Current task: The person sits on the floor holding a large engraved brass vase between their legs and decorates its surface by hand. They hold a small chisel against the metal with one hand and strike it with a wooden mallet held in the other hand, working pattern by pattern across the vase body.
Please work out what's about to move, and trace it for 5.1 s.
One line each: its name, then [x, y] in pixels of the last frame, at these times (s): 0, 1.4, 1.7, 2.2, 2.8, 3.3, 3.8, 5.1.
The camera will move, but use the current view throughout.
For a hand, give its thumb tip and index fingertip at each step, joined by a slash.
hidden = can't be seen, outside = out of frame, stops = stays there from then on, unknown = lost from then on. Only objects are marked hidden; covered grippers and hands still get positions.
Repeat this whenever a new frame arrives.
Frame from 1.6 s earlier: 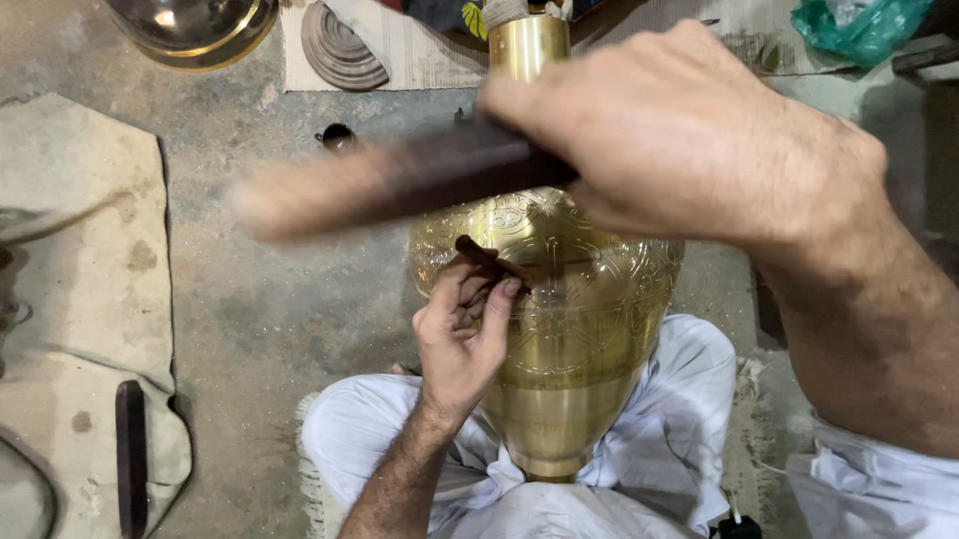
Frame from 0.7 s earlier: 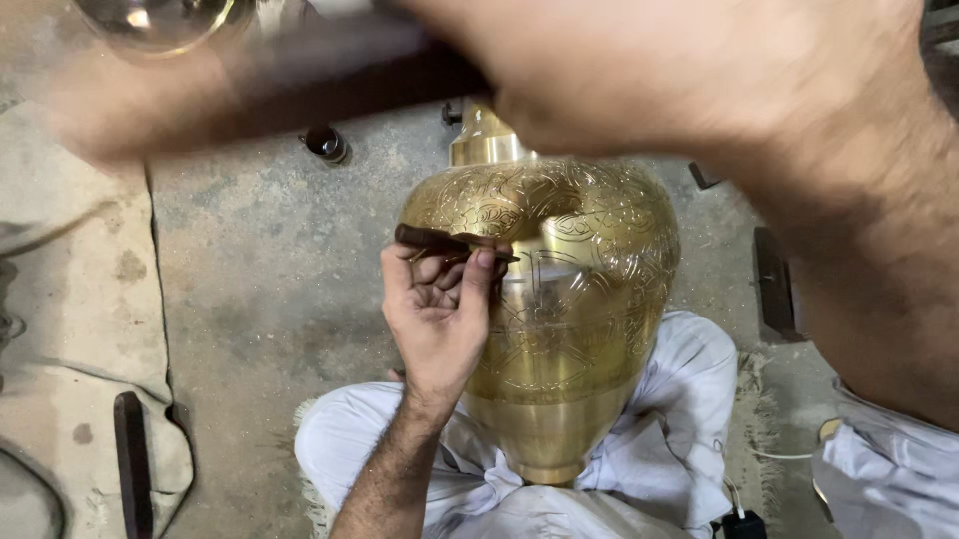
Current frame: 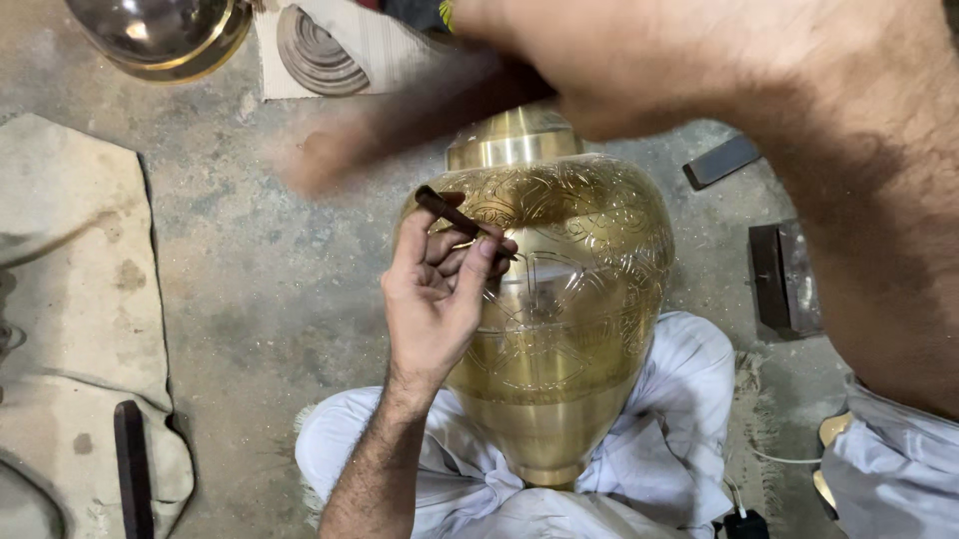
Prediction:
small dark metal chisel: [466, 225] [504, 201] [507, 204] [510, 208] [514, 214] [516, 223] [521, 222] [526, 249]
flat wooden mallet stick: [479, 87] [550, 69] [558, 89] [552, 34] [557, 40] [625, 16] [573, 106] [615, 82]
left hand: [484, 243]/[458, 196] [504, 231]/[503, 167] [511, 231]/[511, 173] [510, 240]/[517, 180] [514, 244]/[514, 184] [516, 255]/[520, 194] [516, 255]/[518, 200] [519, 278]/[516, 224]
right hand: [521, 60]/[496, 35] [610, 114]/[583, 55] [627, 111]/[585, 60] [589, 109]/[578, 34] [578, 110]/[568, 46] [569, 76]/outside [636, 121]/[586, 56] [628, 141]/[577, 70]

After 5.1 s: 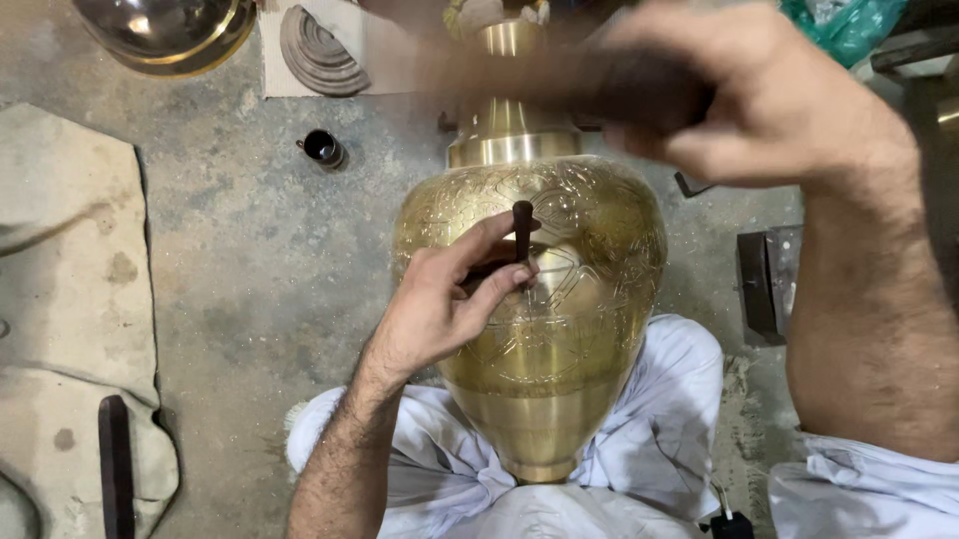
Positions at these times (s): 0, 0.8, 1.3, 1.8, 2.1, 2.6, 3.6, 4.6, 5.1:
small dark metal chisel: [523, 247] [534, 224] [541, 208] [586, 274] [581, 273] [516, 246] [563, 266] [536, 240] [532, 236]
flat wooden mallet stick: [614, 84] [561, 209] [732, 66] [828, 304] [695, 284] [667, 290] [777, 277] [694, 210] [631, 219]
left hand: [516, 275]/[514, 222] [516, 307]/[512, 260] [525, 240]/[547, 190] [549, 284]/[603, 269] [544, 281]/[583, 273] [494, 277]/[526, 232] [529, 279]/[579, 242] [512, 272]/[539, 222] [510, 271]/[535, 218]
right hand: [625, 142]/[578, 70] [631, 177]/[565, 136] [667, 121]/[703, 60] [706, 300]/[747, 278] [701, 299]/[722, 275] [657, 365]/[699, 287] [741, 399]/[816, 321] [688, 335]/[776, 229] [647, 334]/[693, 225]

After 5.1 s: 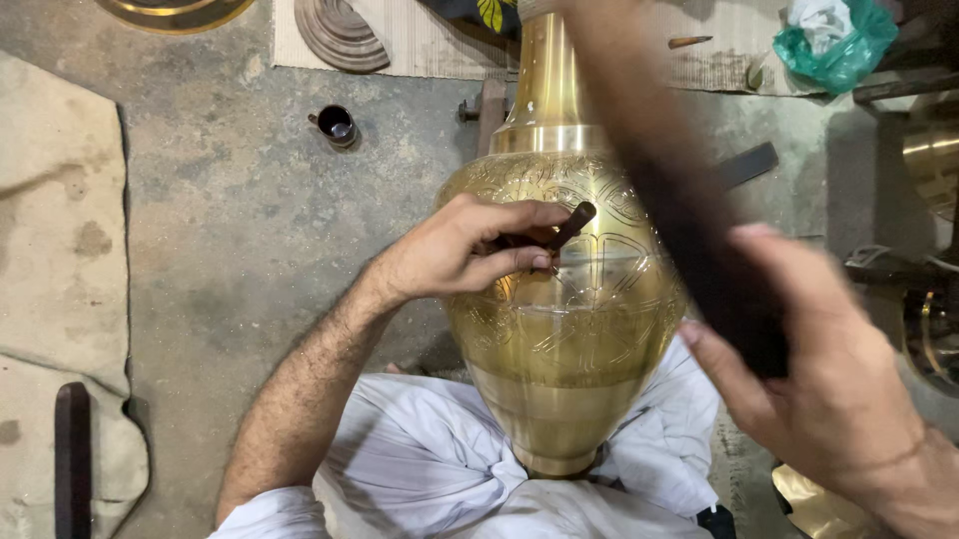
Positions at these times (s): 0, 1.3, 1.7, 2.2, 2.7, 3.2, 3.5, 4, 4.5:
small dark metal chisel: [568, 231] [556, 231] [548, 230] [547, 236] [550, 238] [557, 236] [551, 236] [543, 244] [540, 252]
flat wooden mallet stick: [692, 217] [643, 242] [719, 198] [661, 196] [648, 234] [746, 204] [822, 196] [779, 207] [707, 215]
left hand: [542, 264]/[571, 213] [537, 263]/[556, 220] [536, 262]/[550, 213] [535, 265]/[550, 220] [538, 268]/[557, 225] [541, 266]/[563, 219] [534, 269]/[552, 219] [528, 275]/[544, 227] [527, 280]/[539, 238]
right hand: [696, 330]/[762, 226] [687, 365]/[713, 261] [703, 327]/[818, 216] [687, 347]/[761, 236] [695, 355]/[756, 265] [713, 340]/[799, 240] [713, 331]/[817, 235] [707, 342]/[794, 248] [703, 332]/[796, 227]

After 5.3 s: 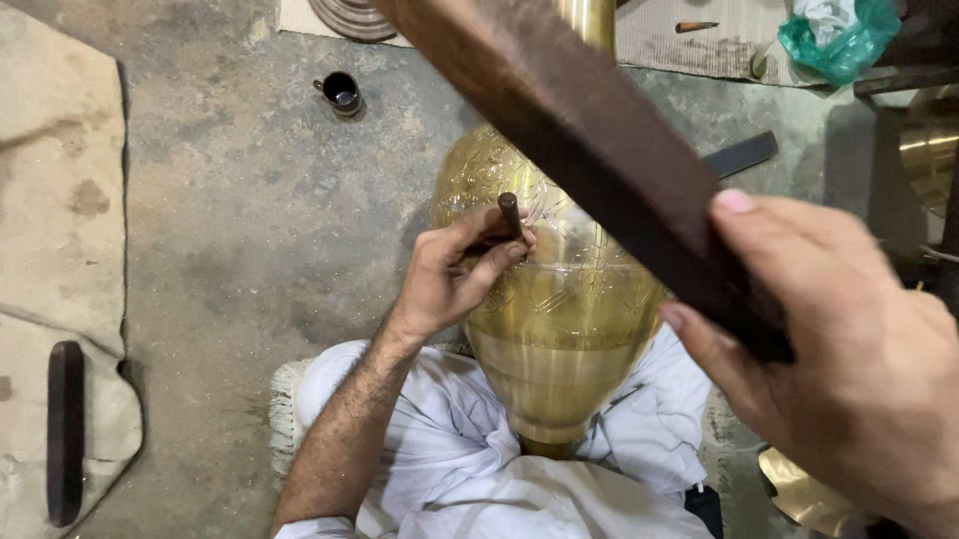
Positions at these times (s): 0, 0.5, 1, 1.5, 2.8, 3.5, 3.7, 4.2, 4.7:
small dark metal chisel: [514, 223] [405, 245] [421, 279] [434, 264] hidden [455, 227] [459, 225] [465, 220] [462, 216]
flat wooden mallet stick: [607, 172] [623, 324] [720, 242] [915, 230] [588, 147] [415, 70] [463, 92] [419, 37] [462, 100]
left hand: [508, 251]/[514, 220] [423, 258]/[404, 229] [437, 296]/[420, 266] [453, 272]/[437, 243] [472, 238]/[457, 220] [477, 233]/[446, 219] [483, 231]/[457, 221] [485, 231]/[451, 197] [485, 228]/[458, 205]
right hand: [661, 307]/[707, 198] [639, 456]/[670, 350] [645, 363]/[675, 272] [756, 323]/[807, 248] [606, 139]/[579, 105] [456, 37]/[400, 14] [460, 101]/[459, 77] [447, 27]/outside [475, 81]/[458, 74]

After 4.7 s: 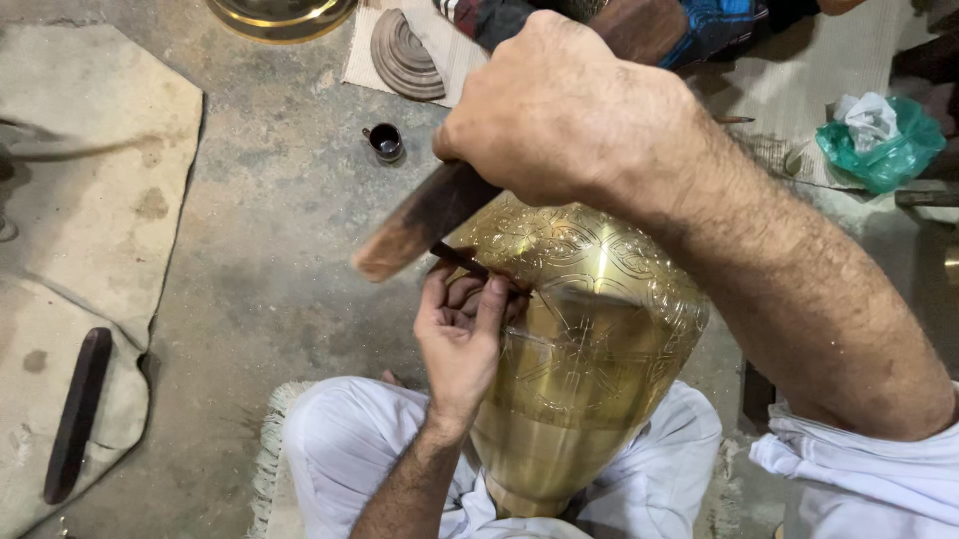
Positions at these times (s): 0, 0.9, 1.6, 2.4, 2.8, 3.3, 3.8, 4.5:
small dark metal chisel: [477, 268] [447, 270] [413, 345] [403, 348] [513, 422] [411, 351] [426, 331] [382, 278]
flat wooden mallet stick: [487, 168] [455, 174] outside [692, 495] [583, 432] [627, 448] [705, 440] [813, 431]
left hand: [496, 282]/[475, 257] [461, 280]/[442, 249] [431, 359]/[409, 328] [419, 362]/[399, 330] [526, 435]/[504, 400] [421, 351]/[404, 320] [438, 329]/[428, 300] [380, 246]/[395, 248]
right hand: [500, 153]/[486, 145] [520, 221]/[500, 137] outside outside/[641, 493] [522, 466]/[559, 429] [570, 461]/[586, 430] [607, 491]/[624, 463] [762, 420]/[786, 403]

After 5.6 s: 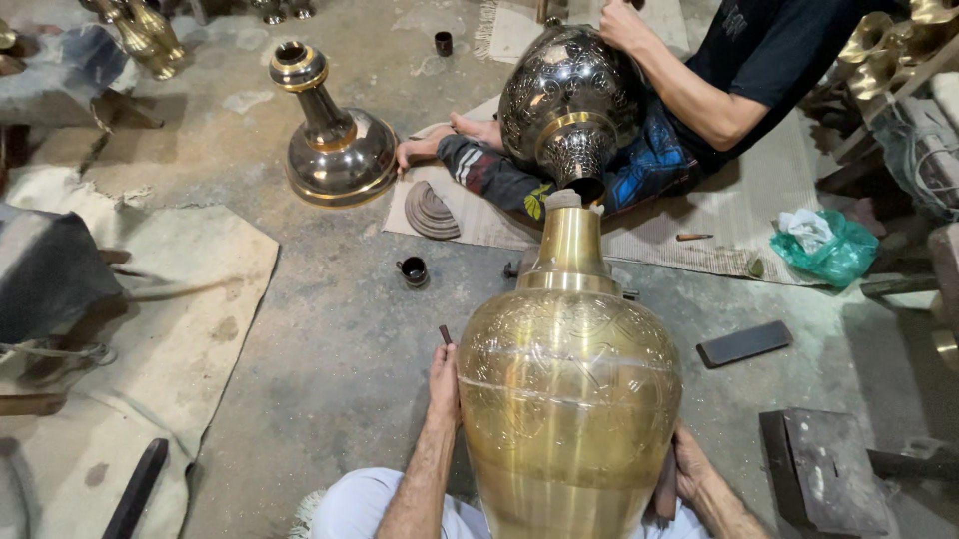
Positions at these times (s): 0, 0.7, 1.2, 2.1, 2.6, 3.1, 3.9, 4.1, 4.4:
small dark metal chisel: [447, 341] [483, 388] [505, 355] [505, 345] [511, 343] [513, 330] [520, 330] stops
flat wooden mallet stick: [665, 479] [716, 357] [628, 309] [527, 234] [534, 242] [528, 224] [540, 255] [532, 233] [529, 227]
left hand: [455, 305]/[469, 306] [492, 391]/[487, 370] [521, 365]/[499, 345] [519, 364]/[498, 331] [521, 352]/[503, 318] [527, 336]/[504, 303] [533, 337]/[514, 303] stops
right hand: [645, 369]/[601, 376] [696, 394]/[708, 348] [673, 332]/[637, 274] [577, 252]/[529, 211] [574, 254]/[529, 206] [565, 251]/[515, 200] [572, 252]/[519, 217] [570, 258]/[518, 215] [571, 248]/[528, 195]

